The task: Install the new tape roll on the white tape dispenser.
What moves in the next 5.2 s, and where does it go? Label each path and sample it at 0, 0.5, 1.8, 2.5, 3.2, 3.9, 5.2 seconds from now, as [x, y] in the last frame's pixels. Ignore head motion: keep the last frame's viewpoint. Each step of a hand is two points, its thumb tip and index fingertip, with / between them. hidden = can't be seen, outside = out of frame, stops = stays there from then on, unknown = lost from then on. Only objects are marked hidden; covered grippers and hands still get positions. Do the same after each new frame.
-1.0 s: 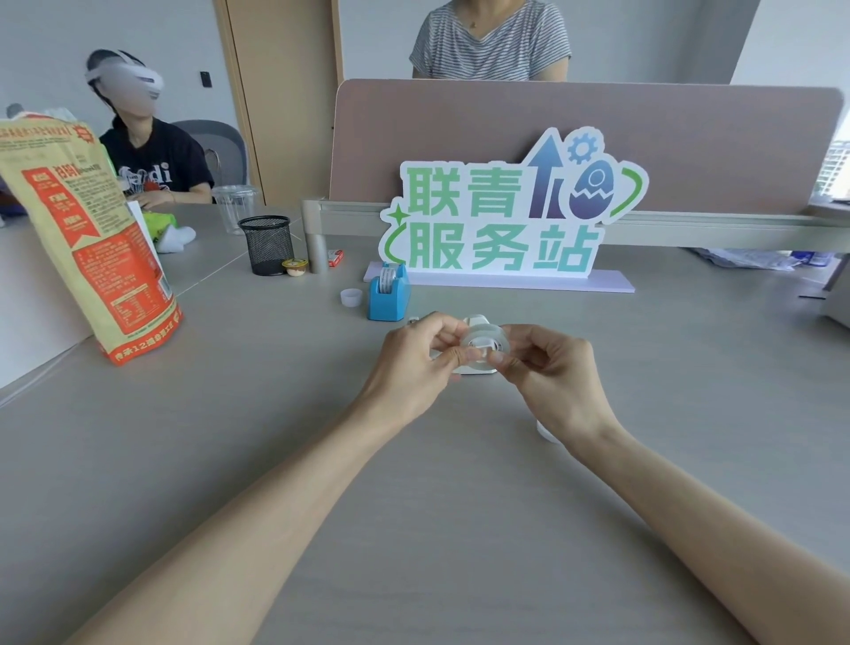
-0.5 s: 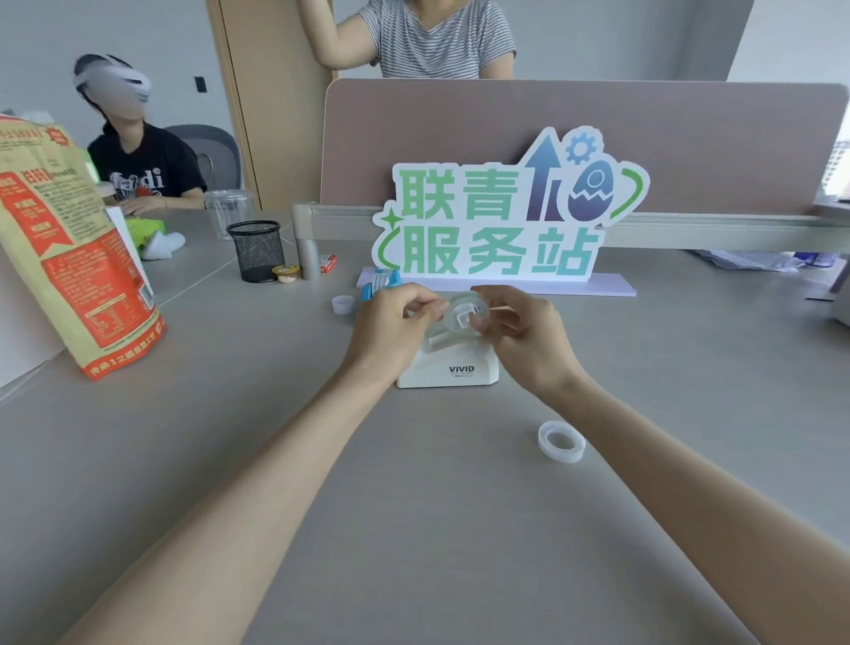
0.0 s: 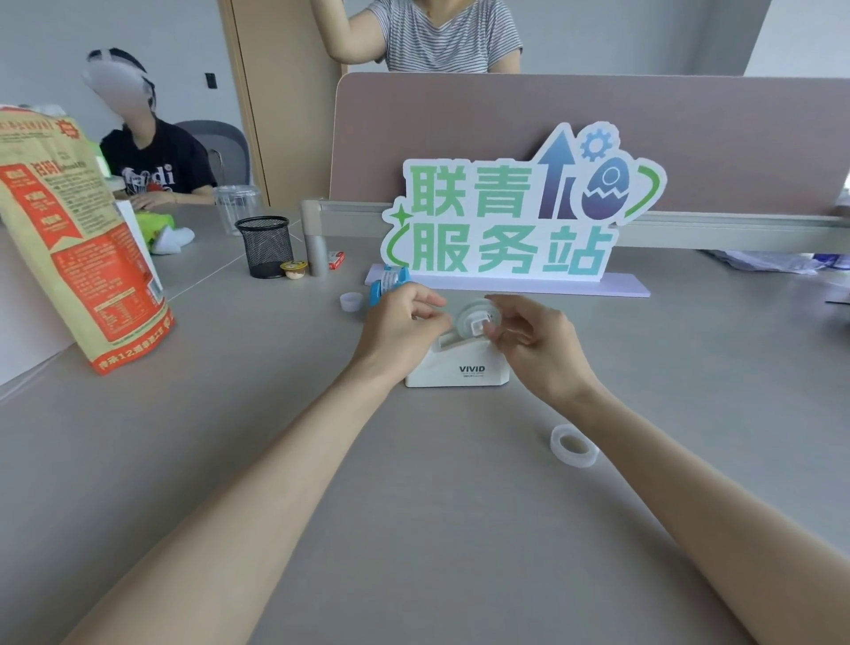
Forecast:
clear tape roll with hub: [478, 321] [490, 308] [482, 320] [477, 329] [468, 335] stops
left hand: [447, 315]/[444, 301] [448, 306]/[456, 304] [446, 306]/[446, 324] [441, 310]/[437, 327] [439, 311]/[436, 327] [375, 305]/[379, 319] [386, 354]/[381, 370]
right hand: [486, 324]/[481, 305] [509, 318]/[496, 301] [496, 326]/[481, 299] [499, 323]/[471, 307] [498, 327]/[473, 319] [478, 343]/[481, 298] [479, 344]/[477, 312]

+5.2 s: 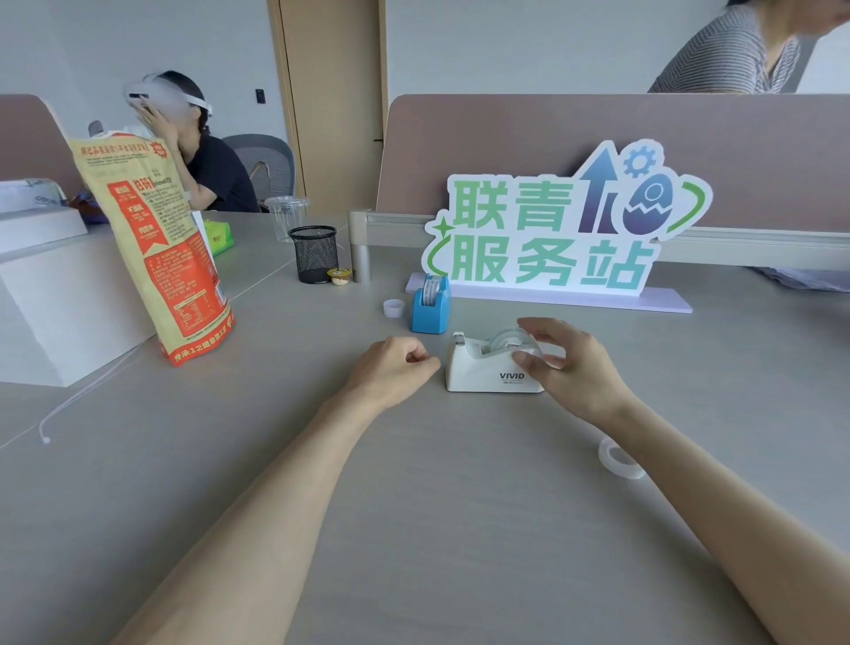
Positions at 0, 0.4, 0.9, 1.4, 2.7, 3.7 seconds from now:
clear tape roll with hub: [511, 346] [511, 346] [513, 344] [516, 351] [506, 295] [506, 295]
white tape dispenser: [497, 370] [497, 370] [498, 369] [510, 372] [506, 314] [506, 314]
left hand: [429, 358]/[423, 374] [437, 365]/[431, 378] [468, 370]/[441, 373] [485, 367]/[483, 362] [486, 342]/[474, 334] [487, 372]/[490, 361]
right hand: [519, 352]/[518, 322] [518, 353]/[518, 318] [517, 354]/[519, 319] [533, 386]/[530, 360] [548, 365]/[539, 354] [558, 340]/[558, 319]

